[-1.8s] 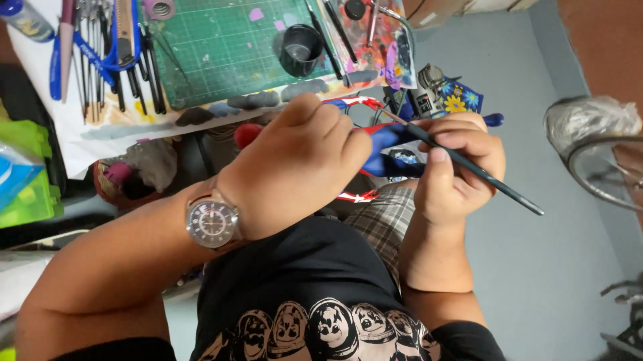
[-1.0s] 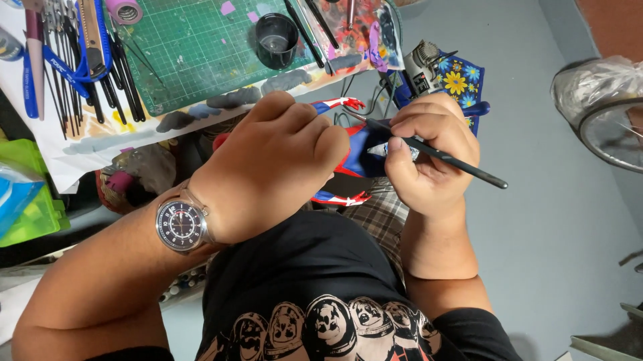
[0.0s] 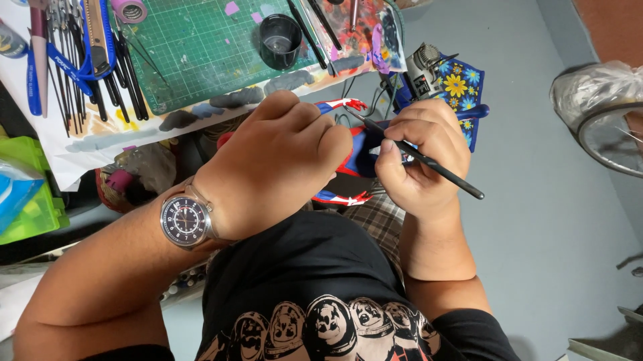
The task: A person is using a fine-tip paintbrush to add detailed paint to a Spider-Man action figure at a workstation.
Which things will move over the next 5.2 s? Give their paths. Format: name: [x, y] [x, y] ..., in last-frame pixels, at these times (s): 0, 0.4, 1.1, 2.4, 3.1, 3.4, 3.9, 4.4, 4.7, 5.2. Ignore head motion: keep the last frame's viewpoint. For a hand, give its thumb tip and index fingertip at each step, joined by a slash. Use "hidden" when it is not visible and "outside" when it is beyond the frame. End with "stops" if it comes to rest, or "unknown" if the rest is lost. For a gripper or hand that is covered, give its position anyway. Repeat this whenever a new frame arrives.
Spider-Man action figure: [354, 151] [354, 151] [355, 152] [355, 152] [353, 150] [344, 144] [340, 141] [334, 101] [343, 98] [350, 120]
black fine-tip paintbrush: [414, 153] [414, 154] [413, 154] [412, 156] [417, 153] [452, 141] [457, 143] [492, 190] [488, 194] [473, 182]
left hand: [307, 155]/[325, 154] [310, 155]/[326, 152] [309, 152]/[326, 153] [310, 152]/[325, 154] [307, 152]/[322, 153] [313, 142]/[315, 142] [325, 155]/[312, 141] [334, 131]/[290, 112] [334, 122]/[294, 114] [342, 142]/[309, 124]
right hand: [389, 134]/[392, 136] [390, 136]/[392, 137] [390, 136]/[392, 139] [390, 137]/[393, 140] [395, 136]/[398, 139] [426, 130]/[430, 128] [440, 136]/[440, 127] [486, 191]/[492, 182] [464, 181]/[472, 175] [443, 171]/[445, 164]

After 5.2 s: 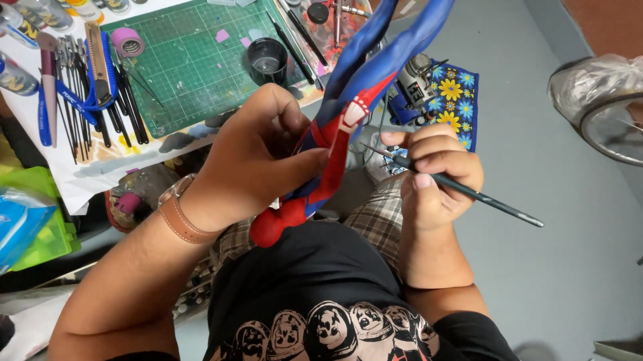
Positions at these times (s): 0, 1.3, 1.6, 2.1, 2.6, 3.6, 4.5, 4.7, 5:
Spider-Man action figure: [330, 132] [343, 144] stops
black fine-tip paintbrush: [451, 183] [450, 168] [446, 169] [443, 170] stops
left hand: [324, 153]/[291, 138] [337, 168]/[303, 140] [342, 166]/[304, 139] [338, 167]/[303, 140] stops
right hand: [422, 174]/[425, 168] [412, 160]/[416, 156] [408, 161]/[411, 157] [405, 161]/[408, 158] stops

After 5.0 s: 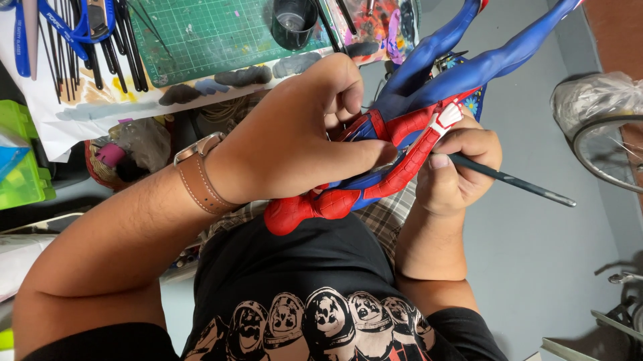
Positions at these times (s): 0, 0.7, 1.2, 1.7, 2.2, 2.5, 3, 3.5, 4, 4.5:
Spider-Man action figure: [383, 127] [384, 127] [358, 123] [326, 131] [333, 138] [339, 143] [353, 129] [394, 85] [384, 78] [390, 79]
black fine-tip paintbrush: [479, 168] [485, 167] [515, 149] [542, 184] [506, 177] [438, 179] [416, 170] [448, 151] [477, 161] [474, 173]
left hand: [374, 153]/[341, 112] [375, 152]/[341, 111] [356, 154]/[327, 110] [301, 117]/[297, 142] [311, 127]/[306, 148] [328, 136]/[322, 140] [349, 111]/[341, 128] [384, 120]/[369, 116] [388, 129]/[383, 116] [388, 117]/[389, 110]
right hand: [438, 152]/[442, 150] [443, 152]/[445, 149] [503, 148]/[503, 144] [539, 172]/[543, 166] [494, 168]/[499, 158] [401, 168]/[420, 155] [377, 157]/[402, 156] [411, 133]/[441, 141] [422, 129]/[447, 159] [429, 142]/[450, 164]

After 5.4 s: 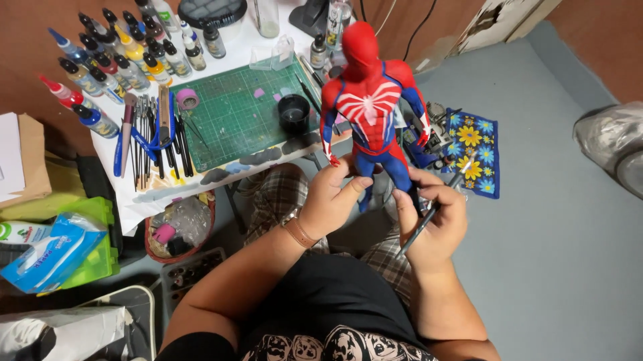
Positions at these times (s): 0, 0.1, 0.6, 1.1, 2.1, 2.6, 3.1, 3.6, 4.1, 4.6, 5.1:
Spider-Man action figure: [375, 145] [380, 142] [372, 129] [359, 119] outside outside outside [20, 144] [103, 102] [232, 91] [232, 90]
black fine-tip paintbrush: [436, 207] [427, 209] [415, 199] [417, 200] [410, 207] stops
left hand: [364, 175]/[364, 165] [362, 173]/[361, 162] [368, 172]/[359, 148] [346, 157]/[342, 144] [85, 194]/[116, 174] [107, 214]/[123, 210] [117, 202]/[132, 202] [124, 190]/[159, 181] [156, 155]/[181, 138] [247, 160]/[220, 156] [257, 164]/[230, 156]
right hand: [396, 189]/[423, 196] [395, 184]/[424, 189] [385, 173]/[412, 172] [388, 175]/[413, 171] [399, 203]/[404, 196] stops

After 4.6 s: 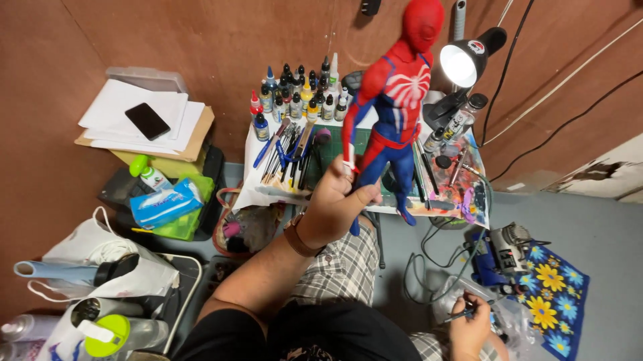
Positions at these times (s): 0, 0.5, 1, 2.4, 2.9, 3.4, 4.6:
Spider-Man action figure: [389, 140] [388, 140] [408, 135] [436, 179] [400, 157] [328, 149] [341, 162]
black fine-tip paintbrush: [469, 310] [465, 310] [463, 315] [466, 312] [476, 316] [456, 192] [448, 169]
left hand: [373, 190]/[357, 179] [379, 195]/[361, 182] [378, 185]/[370, 173] [391, 219]/[386, 196] [380, 195]/[383, 184] [346, 190]/[344, 179] [353, 192]/[359, 191]
right hand: [462, 301]/[469, 297] [461, 300]/[467, 296] [463, 302]/[471, 299] [462, 301]/[469, 297] [480, 293]/[476, 286] [450, 188]/[448, 182] [443, 167]/[439, 165]

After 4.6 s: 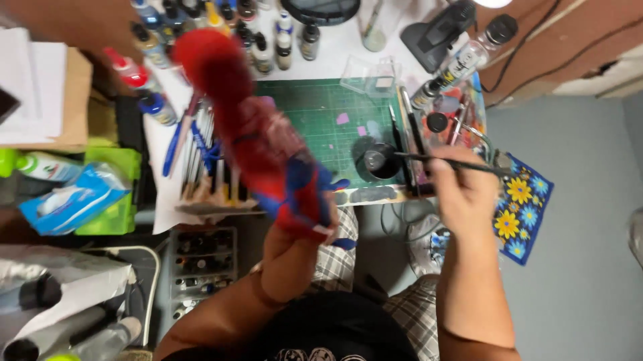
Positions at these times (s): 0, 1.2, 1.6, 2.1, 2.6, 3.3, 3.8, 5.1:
Spider-Man action figure: [291, 175] [428, 215] [441, 247] [438, 254] [437, 241] stops
black fine-tip paintbrush: [447, 162] outside outside outside outside outside stops
left hand: [314, 225]/[322, 219] [412, 251]/[464, 264] [424, 273]/[460, 293] [411, 280]/[437, 285] [415, 268]/[465, 272] stops
right hand: [440, 159]/[434, 154] outside outside outside outside outside outside outside

